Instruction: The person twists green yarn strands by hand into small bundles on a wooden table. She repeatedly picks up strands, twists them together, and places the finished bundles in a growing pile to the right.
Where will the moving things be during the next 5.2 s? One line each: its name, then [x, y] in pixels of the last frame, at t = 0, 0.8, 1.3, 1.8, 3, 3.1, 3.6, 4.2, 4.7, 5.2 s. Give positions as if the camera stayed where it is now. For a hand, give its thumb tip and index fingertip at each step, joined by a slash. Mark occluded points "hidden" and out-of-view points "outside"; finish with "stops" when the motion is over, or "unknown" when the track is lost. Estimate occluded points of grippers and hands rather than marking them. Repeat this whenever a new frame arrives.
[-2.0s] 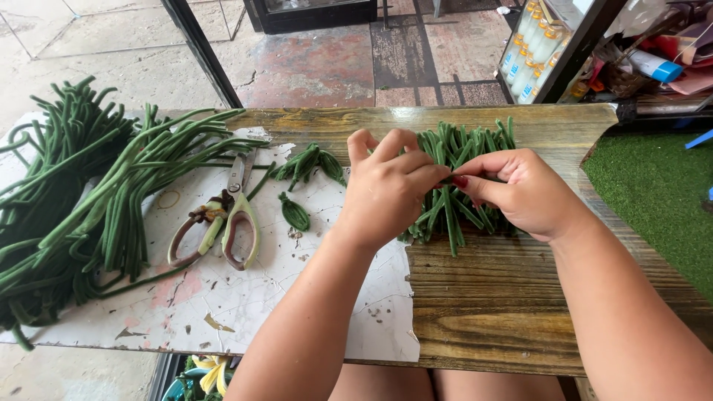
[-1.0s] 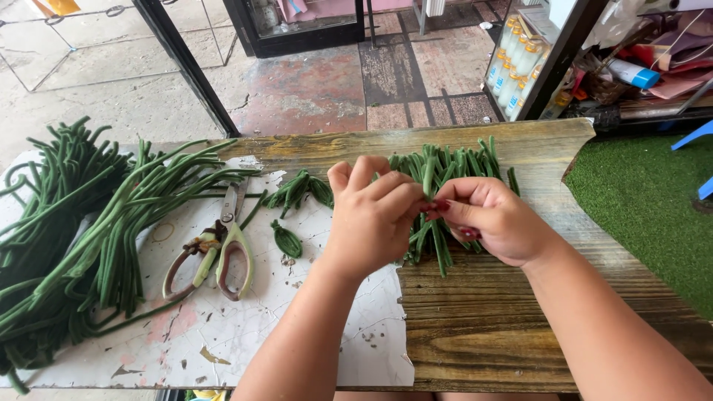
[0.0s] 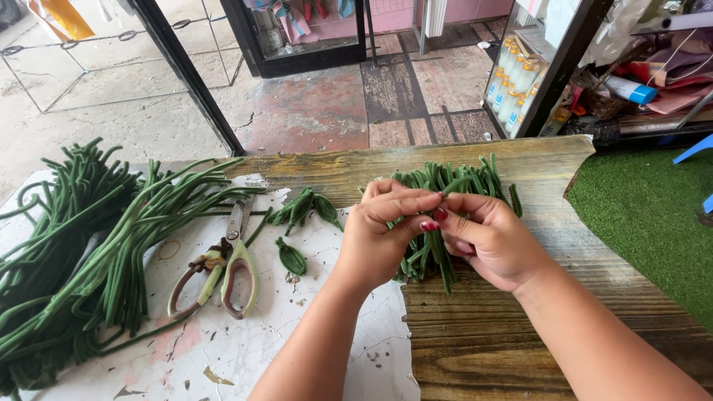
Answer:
green pipe-cleaner bundle: [438, 217] [433, 212] [433, 215] [434, 211] [436, 220] [438, 218] [439, 231] [445, 221] [444, 211] [452, 231]
left hand: [435, 219]/[435, 198] [438, 227]/[430, 185] [432, 229]/[435, 196] [424, 222]/[435, 217] [454, 230]/[457, 252] [449, 231]/[457, 255] [451, 253]/[446, 285] [448, 244]/[447, 276] [436, 226]/[434, 242] [447, 253]/[452, 282]
right hand: [433, 212]/[430, 213] [442, 201]/[437, 204] [436, 203]/[437, 211] [438, 198]/[440, 208] [441, 200]/[454, 219] [443, 196]/[455, 214] [451, 197]/[453, 233] [442, 198]/[443, 258] [442, 191]/[451, 243] [431, 211]/[453, 269]

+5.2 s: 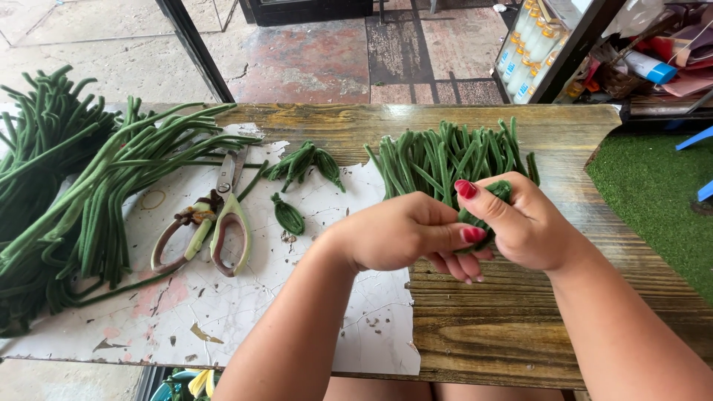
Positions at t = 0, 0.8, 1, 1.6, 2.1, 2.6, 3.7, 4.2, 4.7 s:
green pipe-cleaner bundle: [483, 209] [497, 179] [512, 175] [530, 174] [517, 181] [528, 174] [521, 170] [513, 175] [518, 169]
left hand: [476, 233]/[476, 264] [470, 199]/[464, 172] [485, 200]/[478, 162] [475, 180]/[481, 171] [460, 177]/[468, 176] [460, 177]/[469, 175] [469, 188]/[462, 181] [463, 185]/[462, 191] [475, 176]/[477, 170]
right hand: [464, 185]/[480, 251] [475, 165]/[468, 199] [486, 162]/[470, 176] [511, 146]/[486, 181] [479, 165]/[468, 193] [493, 158]/[495, 203] [495, 148]/[494, 178] [476, 159]/[463, 205] [486, 146]/[486, 202]

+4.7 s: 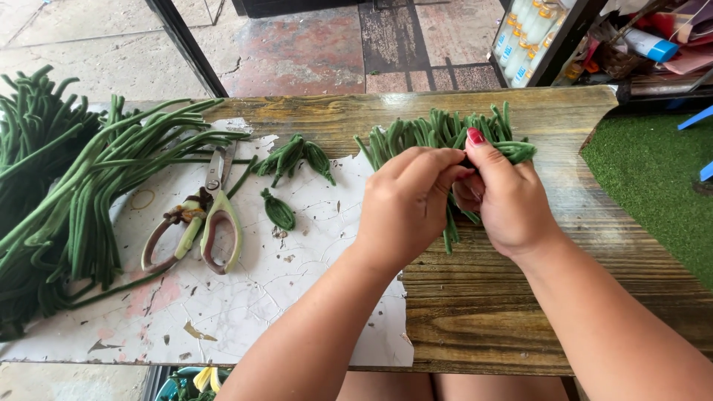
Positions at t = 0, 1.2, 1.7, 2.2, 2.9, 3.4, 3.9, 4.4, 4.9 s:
green pipe-cleaner bundle: [504, 154] [484, 133] [423, 152] [415, 160] hidden hidden [326, 161] stops
green pipe-cleaner bundle: hidden hidden hidden hidden [383, 172] [388, 150] [409, 150] [426, 144] [440, 151]
left hand: [460, 162]/[462, 156] [465, 160]/[471, 184] [444, 136]/[432, 121] [417, 120]/[433, 139] [363, 144]/[349, 149] [379, 155]/[380, 160] [412, 155]/[416, 151] [425, 146]/[428, 149] [439, 152]/[439, 154]
right hand: [472, 131]/[474, 189] [487, 132]/[452, 144] [435, 158]/[444, 191] [427, 175]/[438, 203] [431, 164]/[427, 157] [414, 201]/[416, 185] [433, 190]/[436, 179] [482, 137]/[475, 124] [433, 178]/[444, 143]

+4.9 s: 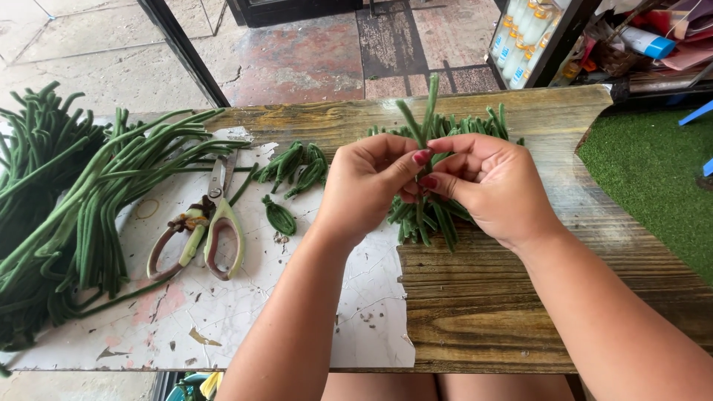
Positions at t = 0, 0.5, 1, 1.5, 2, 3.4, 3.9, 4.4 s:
green pipe-cleaner bundle: [423, 154] [428, 153] [461, 130] [435, 157] [438, 157] [427, 156] stops
left hand: [422, 155]/[423, 157] [426, 156]/[424, 150] [384, 148]/[356, 181] [374, 169]/[374, 172] [380, 170]/[380, 135] [366, 137]/[352, 77] [399, 165]/[431, 157] [411, 164]/[407, 154]
right hand: [417, 181]/[428, 146] [422, 170]/[430, 148] [459, 144]/[465, 113] [432, 163]/[435, 134] [441, 163]/[435, 131] [431, 167]/[458, 148] [423, 173]/[445, 135] [425, 176]/[423, 145]

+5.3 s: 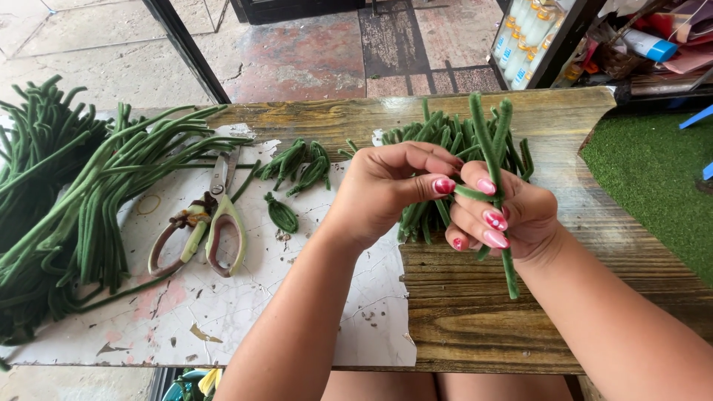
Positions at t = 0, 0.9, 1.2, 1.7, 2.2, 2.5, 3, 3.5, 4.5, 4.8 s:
green pipe-cleaner bundle: [492, 192] [426, 169] [440, 175] [416, 162] [434, 180] [430, 190] [436, 186] [425, 186] [445, 186] [435, 178]
left hand: [454, 183]/[449, 170] [400, 165]/[385, 149] [402, 145]/[377, 143] [365, 114]/[361, 152] [413, 156]/[435, 162] [397, 181]/[417, 189] [434, 161]/[447, 165] [416, 176]/[427, 193] [444, 186]/[439, 171] [442, 165]/[440, 130]
right hand: [503, 218]/[491, 191] [420, 188]/[415, 163] [449, 151]/[421, 169] [425, 180]/[409, 192] [446, 171]/[429, 193] [438, 191]/[426, 202] [468, 180]/[453, 192] [438, 185]/[428, 194] [447, 191]/[442, 178] [440, 169]/[439, 159]

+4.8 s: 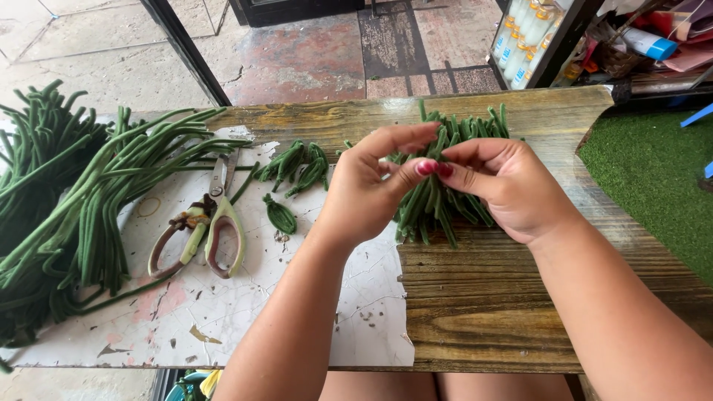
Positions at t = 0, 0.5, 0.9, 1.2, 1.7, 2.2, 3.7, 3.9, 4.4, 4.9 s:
green pipe-cleaner bundle: [431, 176] [431, 186] [427, 191] [439, 182] [434, 183] [445, 182] [448, 224] [457, 231] [462, 240] [476, 238]
left hand: [437, 163]/[434, 128] [430, 207]/[439, 139] [423, 214]/[432, 175] [438, 201]/[437, 204] [425, 201]/[427, 208] [464, 197]/[462, 221] [458, 243]/[450, 281] [462, 250]/[461, 282] [466, 262]/[465, 291] [464, 272]/[460, 298]
right hand: [436, 168]/[435, 157] [436, 170]/[432, 165] [429, 176]/[438, 192] [437, 160]/[445, 176] [439, 170]/[452, 188] [451, 153]/[457, 174] [464, 204]/[450, 196] [474, 205]/[466, 211] [441, 224]/[475, 255] [447, 234]/[482, 262]

